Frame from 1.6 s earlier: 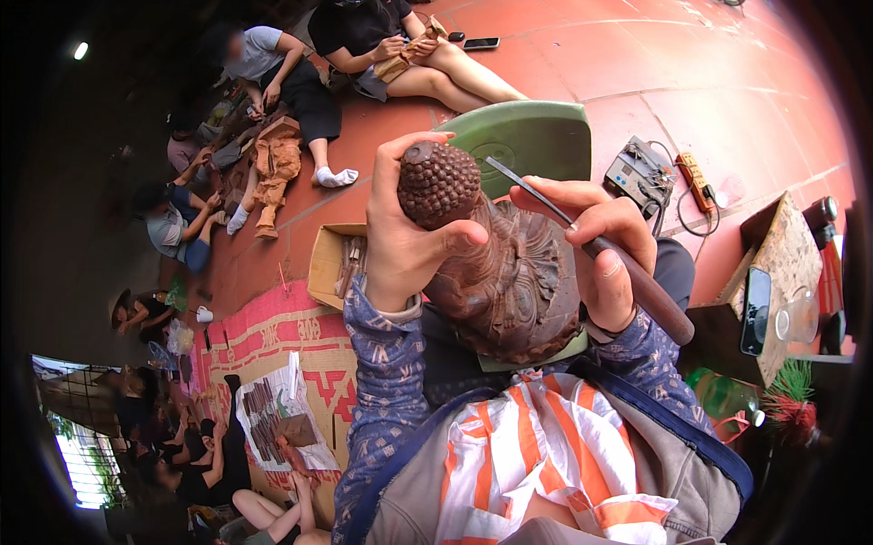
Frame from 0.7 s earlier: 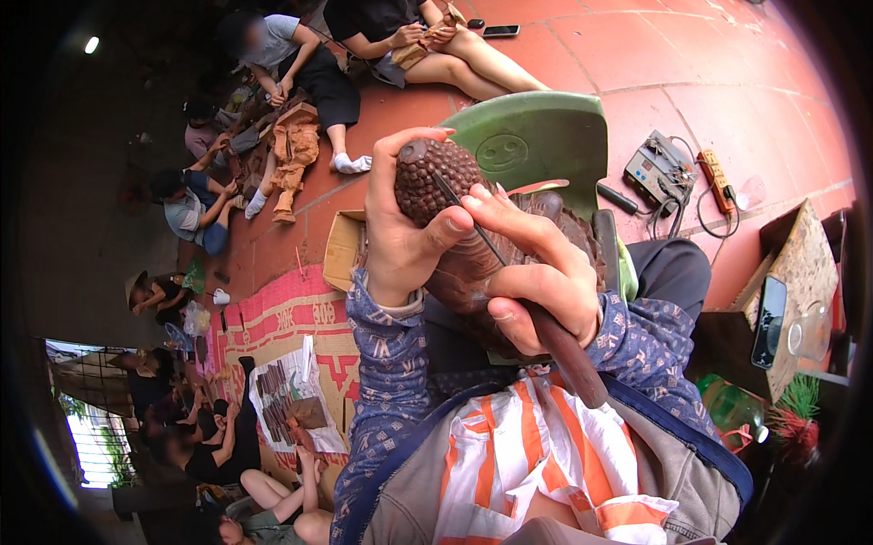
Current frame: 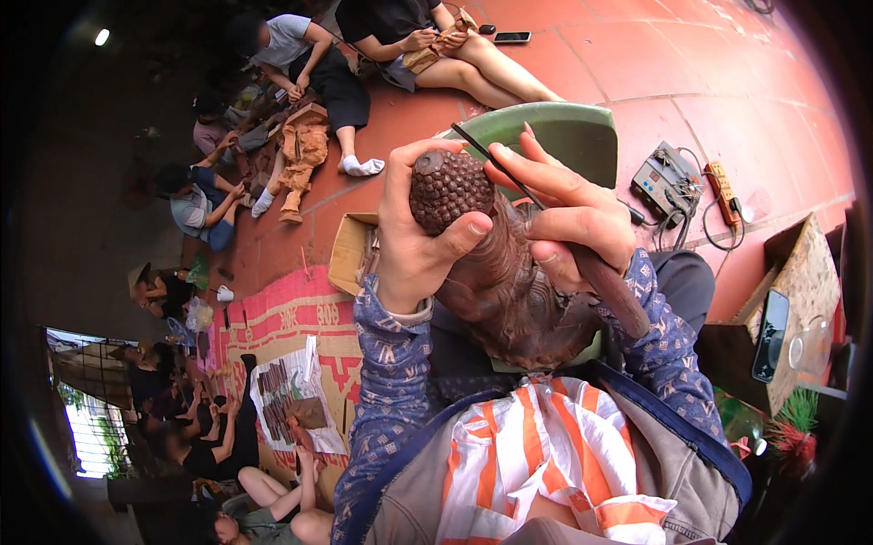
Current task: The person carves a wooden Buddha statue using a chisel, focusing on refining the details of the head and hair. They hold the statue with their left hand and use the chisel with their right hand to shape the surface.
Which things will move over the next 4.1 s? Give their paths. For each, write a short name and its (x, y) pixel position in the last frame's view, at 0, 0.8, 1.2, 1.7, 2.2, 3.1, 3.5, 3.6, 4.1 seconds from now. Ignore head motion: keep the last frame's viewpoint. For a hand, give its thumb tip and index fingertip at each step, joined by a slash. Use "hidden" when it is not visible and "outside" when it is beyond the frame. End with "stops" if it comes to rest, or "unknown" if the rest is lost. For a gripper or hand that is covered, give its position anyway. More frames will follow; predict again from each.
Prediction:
chisel with dark wooden handle: (566, 234) (602, 273) (605, 226) (563, 136) (543, 126) (544, 122) (550, 139) (551, 139) (562, 122)
left hand: (498, 228)/(444, 144) (491, 297)/(449, 264) (491, 275)/(464, 273) (503, 176)/(425, 127) (478, 165)/(443, 144) stops
right hand: (531, 247)/(527, 222) (577, 315)/(568, 294) (540, 261)/(549, 241) (519, 146)/(531, 135) (502, 142)/(513, 130) (501, 138)/(512, 131) (512, 142)/(524, 139) (521, 141)/(529, 138) (512, 141)/(535, 140)

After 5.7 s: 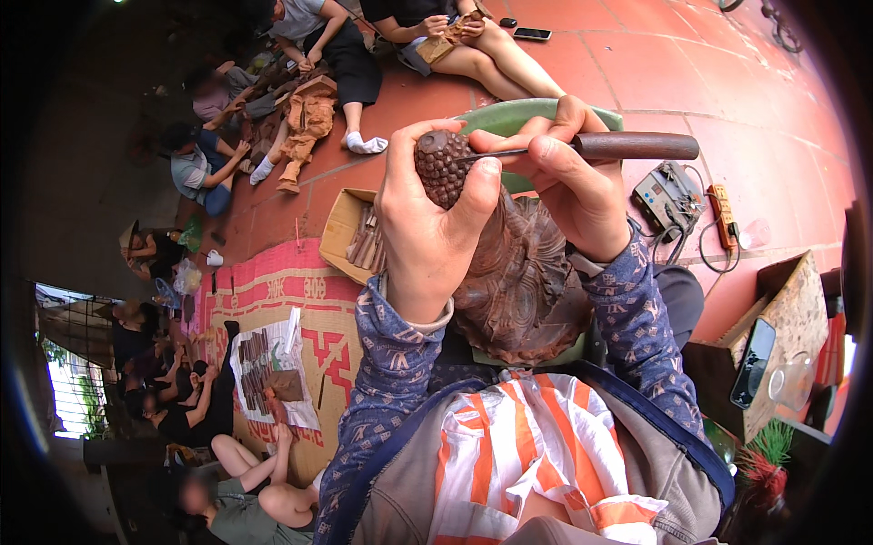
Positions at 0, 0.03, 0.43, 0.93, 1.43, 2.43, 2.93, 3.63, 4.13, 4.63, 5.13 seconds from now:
chisel with dark wooden handle: (578, 146) (578, 145) (580, 152) (579, 169) (587, 212) (566, 132) (580, 155) (562, 149) (592, 181) (585, 190) (585, 196)
right hand: (539, 138)/(555, 144) (539, 138)/(556, 144) (531, 145)/(557, 148) (532, 160)/(558, 166) (524, 185)/(548, 193) (528, 127)/(542, 139) (544, 146)/(558, 151) (525, 143)/(542, 151) (550, 166)/(564, 171) (542, 175)/(561, 183) (538, 176)/(555, 186)

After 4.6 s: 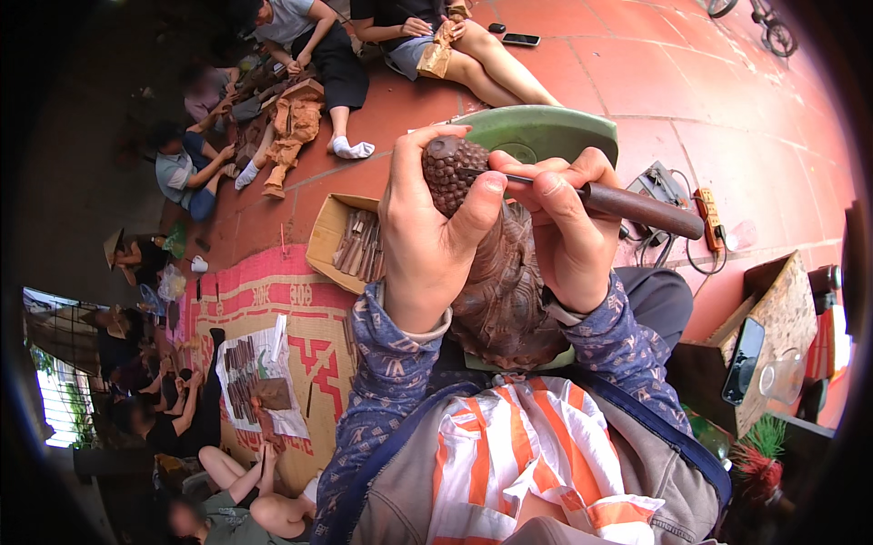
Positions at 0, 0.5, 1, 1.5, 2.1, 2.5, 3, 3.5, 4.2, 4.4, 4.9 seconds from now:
chisel with dark wooden handle: (587, 195) (586, 200) (627, 277) (602, 352) (595, 229) (593, 234) (599, 222) (589, 246) (588, 243) (614, 216) (620, 216)
left hand: (503, 174)/(454, 133) (501, 173)/(454, 135) (503, 255)/(437, 204) (462, 307)/(444, 278) (507, 209)/(459, 128) (508, 206)/(455, 128) (510, 208)/(452, 134) (513, 209)/(454, 134) (509, 208)/(456, 134) (513, 208)/(454, 134) (510, 214)/(451, 133)
right hand: (544, 180)/(562, 187) (540, 181)/(557, 191) (574, 257)/(594, 254) (613, 406)/(589, 361) (594, 281)/(584, 249) (581, 281)/(579, 250) (609, 249)/(589, 241) (576, 272)/(565, 256) (580, 270)/(574, 252) (590, 262)/(595, 240) (618, 272)/(602, 246)

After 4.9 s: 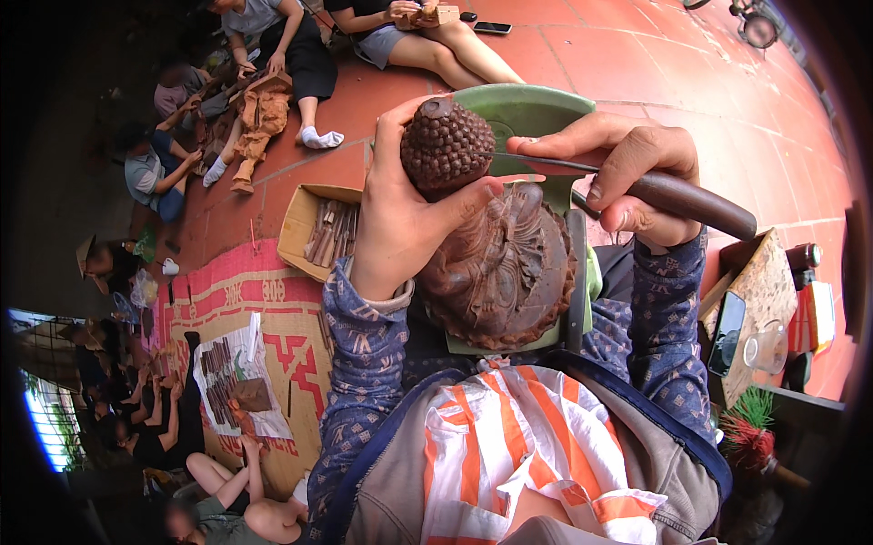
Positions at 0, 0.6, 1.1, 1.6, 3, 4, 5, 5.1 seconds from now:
chisel with dark wooden handle: (621, 177) (621, 133) (619, 134) (627, 250) (520, 265) (528, 291) (563, 278) (571, 273)
left hand: (500, 185)/(438, 104) (502, 186)/(441, 105) (504, 182)/(443, 105) (517, 218)/(454, 84) (515, 200)/(475, 105) (506, 200)/(467, 105) (506, 236)/(464, 108) (515, 220)/(467, 108)
right hand: (622, 232)/(603, 208) (628, 169)/(612, 164) (650, 142)/(617, 157) (611, 286)/(582, 252) (475, 305)/(490, 280) (473, 318)/(495, 284) (565, 334)/(535, 298) (574, 319)/(540, 289)

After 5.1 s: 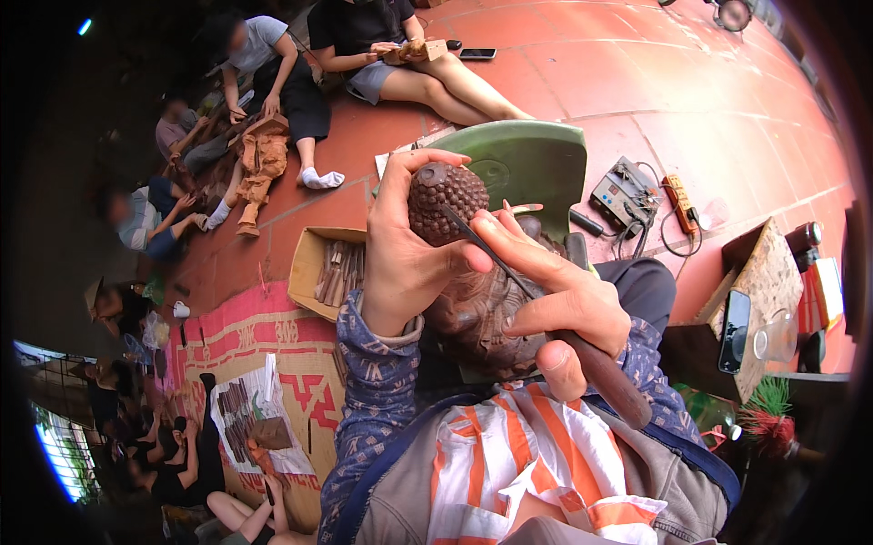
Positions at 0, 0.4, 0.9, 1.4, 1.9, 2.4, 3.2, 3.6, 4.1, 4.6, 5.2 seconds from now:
chisel with dark wooden handle: (552, 311) (548, 295) (547, 295) (544, 302) (601, 232) (575, 221) (578, 194) (581, 166) (584, 177) (593, 186) (613, 177)
left hand: (497, 267)/(448, 158) (501, 246)/(447, 159) (502, 246)/(448, 157) (498, 237)/(447, 160) (508, 246)/(445, 159) (503, 239)/(443, 165) (493, 235)/(445, 166) stops
right hand: (556, 354)/(528, 326) (523, 320)/(523, 305) (510, 316)/(518, 303) (510, 312)/(516, 303) (633, 236)/(591, 259) (593, 211)/(571, 244) (589, 168)/(576, 217) (603, 150)/(587, 195) (594, 153)/(581, 202) (579, 167)/(561, 202) (645, 166)/(610, 197)

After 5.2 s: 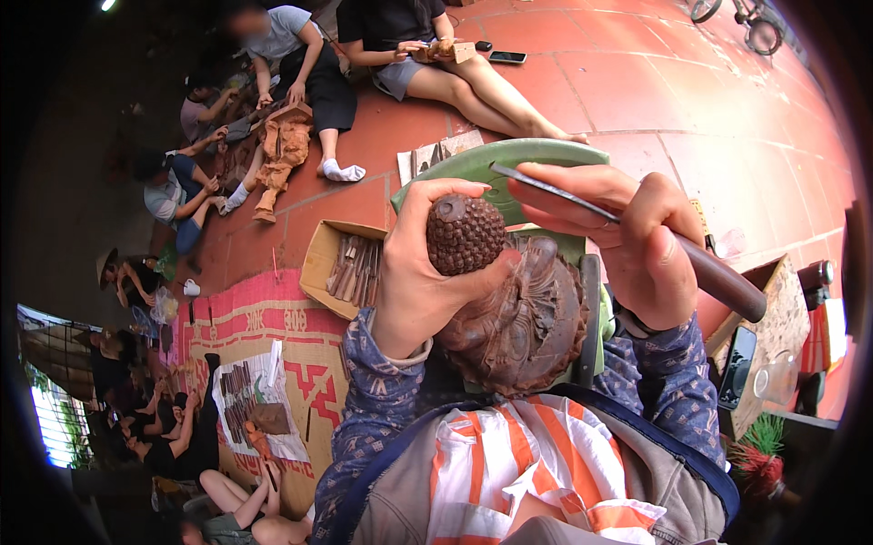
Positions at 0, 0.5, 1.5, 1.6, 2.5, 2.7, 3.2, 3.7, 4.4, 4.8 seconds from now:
chisel with dark wooden handle: (638, 232) (624, 223) (633, 233) (632, 237) (596, 260) (596, 254) (606, 235) (600, 248) (636, 213) (618, 227)
right hand: (673, 229)/(632, 248) (605, 202)/(604, 239) (670, 261)/(638, 223) (655, 264)/(630, 220) (593, 295)/(573, 286) (591, 291)/(572, 279) (616, 260)/(597, 267) (594, 271)/(580, 273) (618, 266)/(617, 260) (625, 226)/(607, 247)

